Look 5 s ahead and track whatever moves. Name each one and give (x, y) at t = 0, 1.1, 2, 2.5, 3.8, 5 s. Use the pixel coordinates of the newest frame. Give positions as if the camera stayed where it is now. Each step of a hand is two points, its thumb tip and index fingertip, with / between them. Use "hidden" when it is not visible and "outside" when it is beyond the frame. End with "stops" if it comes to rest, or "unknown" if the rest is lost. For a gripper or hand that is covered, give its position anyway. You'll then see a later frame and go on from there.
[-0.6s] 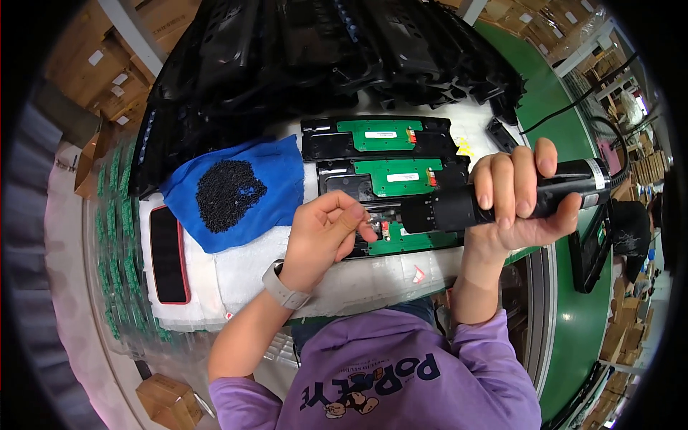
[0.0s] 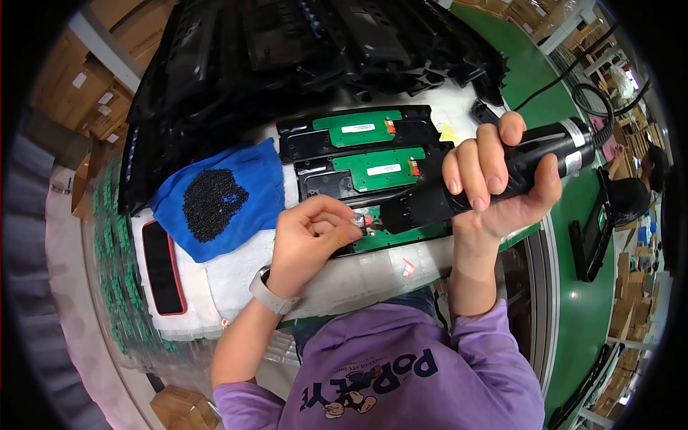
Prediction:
black corded electric screwdriver: (486, 178) (512, 179) (494, 186) (492, 183) (522, 230) (503, 202)
left hand: (352, 223)/(351, 218) (321, 197)/(336, 202) (349, 219)/(351, 211) (364, 249)/(357, 235) (319, 201)/(322, 182) (353, 220)/(354, 214)
right hand: (563, 166)/(516, 133) (469, 193)/(464, 171) (580, 192)/(530, 138) (568, 186)/(515, 145) (541, 262)/(516, 205) (587, 204)/(548, 159)

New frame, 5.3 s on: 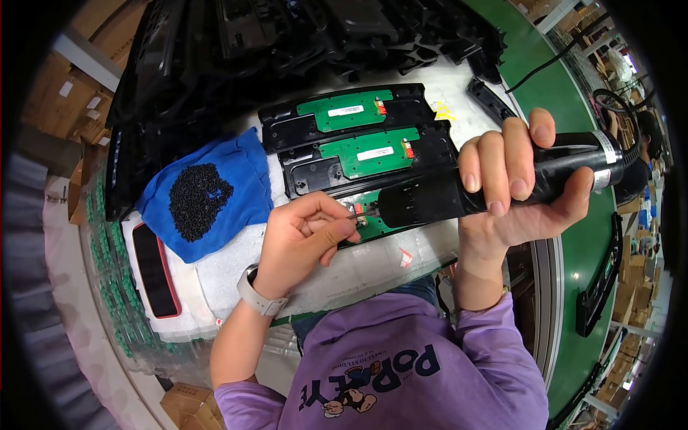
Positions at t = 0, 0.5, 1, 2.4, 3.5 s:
black corded electric screwdriver: (499, 184) (498, 186) (548, 192) (580, 217) (521, 172)
black plastic panel with green circuit board: (378, 212) (378, 212) (378, 212) (378, 212) (371, 160)
left hand: (349, 222)/(349, 221) (350, 228)/(351, 217) (337, 218)/(332, 207) (304, 197)/(300, 199) (294, 176)/(285, 159)
right hand: (595, 182)/(551, 127) (587, 186)/(539, 133) (586, 212)/(544, 155) (574, 240)/(561, 188) (444, 145)/(454, 111)

